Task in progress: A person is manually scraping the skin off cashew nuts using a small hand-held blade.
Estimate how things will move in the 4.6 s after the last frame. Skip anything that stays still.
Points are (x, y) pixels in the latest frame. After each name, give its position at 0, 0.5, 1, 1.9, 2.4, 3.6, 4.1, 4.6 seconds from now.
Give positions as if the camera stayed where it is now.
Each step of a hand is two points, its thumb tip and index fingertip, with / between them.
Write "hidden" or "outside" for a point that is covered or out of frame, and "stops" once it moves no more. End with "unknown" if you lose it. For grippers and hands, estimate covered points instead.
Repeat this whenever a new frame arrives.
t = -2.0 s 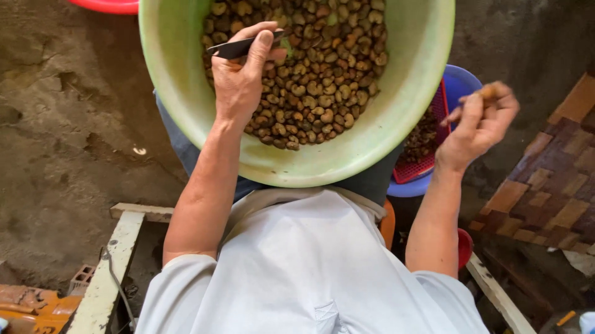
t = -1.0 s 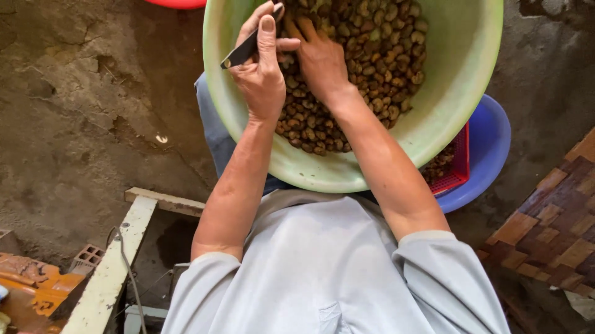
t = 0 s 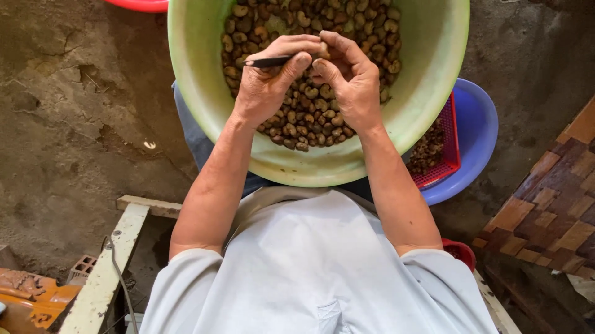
small black blade: (274, 61) (274, 55) (276, 56) (276, 59) (279, 59) (252, 47) (255, 46) (258, 48)
left hand: (307, 59)/(319, 49) (305, 53)/(317, 44) (306, 55)/(316, 43) (308, 57)/(317, 46) (310, 58)/(320, 46) (272, 34)/(272, 12) (273, 34)/(269, 11) (279, 35)/(280, 21)
right hand: (318, 63)/(322, 35) (314, 67)/(322, 43) (317, 66)/(320, 42) (326, 57)/(319, 42) (326, 58)/(320, 42) (373, 35)/(369, 20) (312, 33)/(303, 15) (313, 52)/(311, 38)

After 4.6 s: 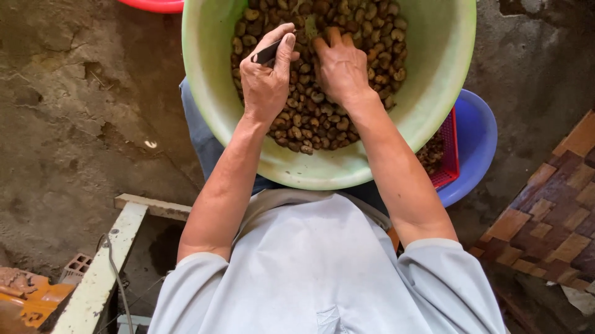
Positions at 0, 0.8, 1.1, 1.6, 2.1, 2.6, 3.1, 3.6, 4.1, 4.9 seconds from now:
small black blade: (270, 52) (284, 61) (280, 58) (287, 62) (285, 61) (285, 59) (282, 58) (293, 61) (288, 59) (282, 57)
left hand: (290, 40)/(292, 27) (311, 54)/(319, 38) (311, 51)/(321, 40) (317, 59)/(329, 49) (314, 57)/(327, 47) (315, 55)/(326, 44) (313, 53)/(324, 44) (320, 56)/(331, 45) (316, 55)/(326, 41) (308, 54)/(314, 40)
right hand: (320, 58)/(319, 44) (322, 62)/(325, 39) (319, 63)/(332, 44) (320, 63)/(336, 46) (320, 63)/(334, 43) (319, 63)/(336, 46) (318, 63)/(333, 45) (330, 57)/(327, 39) (331, 59)/(328, 39) (465, 131)/(466, 130)

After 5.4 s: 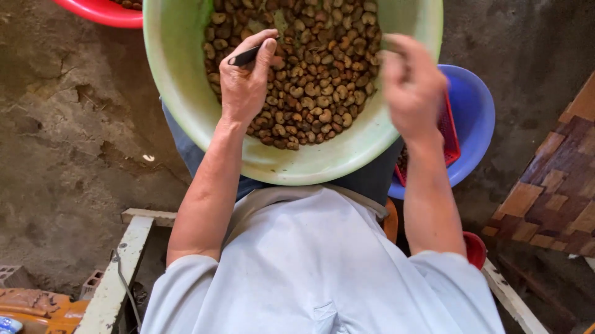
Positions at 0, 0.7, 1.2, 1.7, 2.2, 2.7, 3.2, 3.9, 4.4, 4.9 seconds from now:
cashew nut: hidden (289, 44) (291, 43) (289, 48) (287, 45) (295, 53) (452, 107) hidden hidden hidden
left hand: (272, 48)/(275, 33) (276, 51)/(283, 36) (282, 54)/(291, 42) (274, 47)/(283, 38) (274, 48)/(281, 35) (271, 47)/(279, 34) (269, 47)/(275, 34) (268, 49)/(265, 31) (270, 55)/(278, 35) (275, 54)/(287, 40)
right hand: (392, 56)/(388, 38) (289, 56)/(288, 39) (291, 53)/(290, 28) (288, 57)/(287, 34) (289, 53)/(285, 40) (301, 58)/(288, 51) (450, 111)/(450, 106) (297, 32)/(299, 13) (290, 48)/(294, 40) (295, 52)/(290, 34)

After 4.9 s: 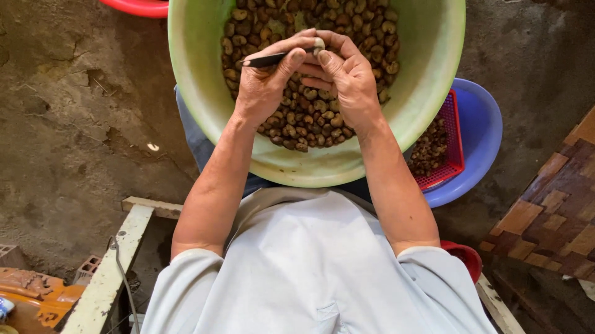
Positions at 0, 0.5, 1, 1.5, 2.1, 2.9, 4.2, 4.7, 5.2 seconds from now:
small black blade: (271, 59) (266, 59) (276, 63) (278, 64) (271, 59) (259, 51) (263, 50) (270, 57) (263, 58)
cashew nut: (318, 45) (317, 46) (316, 50) (319, 51) (314, 52) (479, 74) hidden hidden hidden
left hand: (302, 55)/(314, 42) (299, 52)/(310, 38) (306, 60)/(316, 47) (309, 62)/(318, 51) (301, 53)/(311, 41) (289, 46)/(296, 30) (280, 42)/(282, 24) (291, 48)/(297, 31) (291, 47)/(303, 36)
right hand: (320, 54)/(315, 36) (318, 57)/(317, 36) (310, 62)/(316, 40) (314, 61)/(319, 39) (315, 65)/(318, 40) (466, 75)/(482, 62) outside (305, 42)/(307, 32) (304, 53)/(305, 38)

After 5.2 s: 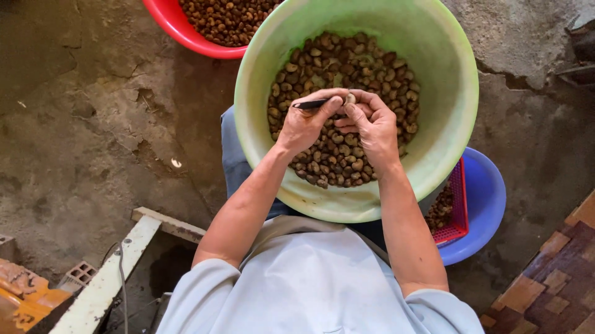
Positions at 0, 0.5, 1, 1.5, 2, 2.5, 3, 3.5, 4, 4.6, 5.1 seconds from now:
small black blade: (313, 104) (316, 107) (326, 109) (316, 104) (314, 105) (315, 106) (310, 102) (317, 103) (322, 107) stops
cashew nut: (350, 99) (351, 101) (356, 106) (349, 102) (347, 103) (353, 101) (407, 117) hidden hidden hidden hidden
left hand: (339, 100)/(348, 93) (343, 106)/(353, 100) (349, 109)/(357, 104) (342, 105)/(352, 100) (342, 105)/(350, 99) (341, 106)/(352, 99) (334, 99)/(344, 93) (338, 103)/(343, 94) (336, 104)/(337, 91) (338, 105)/(340, 94) (339, 105)/(343, 93)
right hand: (347, 106)/(348, 94) (345, 111)/(352, 92) (349, 113)/(358, 95) (344, 110)/(349, 93) (343, 112)/(349, 95) (353, 107)/(348, 98) (405, 126)/(408, 117) (479, 193)/(493, 190) (372, 107)/(369, 93) (369, 121)/(363, 111) (366, 100)/(357, 87)

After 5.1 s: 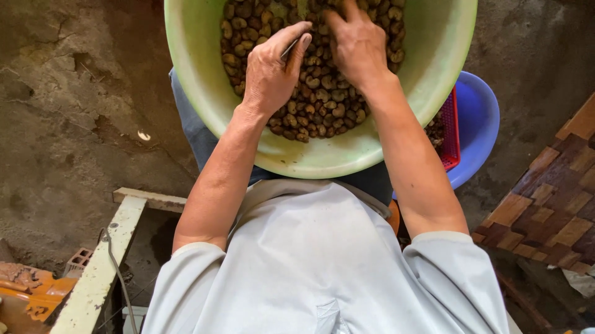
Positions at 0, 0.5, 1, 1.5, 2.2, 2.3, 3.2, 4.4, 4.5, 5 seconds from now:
small black blade: (291, 48) (288, 47) (285, 46) (251, 34) (255, 34) (256, 34) (270, 40) (280, 45) stops
left hand: (307, 40)/(309, 23) (305, 39)/(306, 23) (305, 38)/(305, 21) (276, 17)/outside (278, 20)/outside (281, 20)/(285, 1) (306, 34)/(317, 24) (313, 44)/(325, 35) stops
right hand: (342, 28)/(328, 13) (331, 47)/(322, 30) (317, 37)/(326, 24) (318, 23)/(313, 8) (294, 24)/outside (303, 14)/(300, 6) (323, 48)/(323, 21) (319, 49)/(328, 28) (316, 49)/(332, 34) (313, 46)/(337, 42)

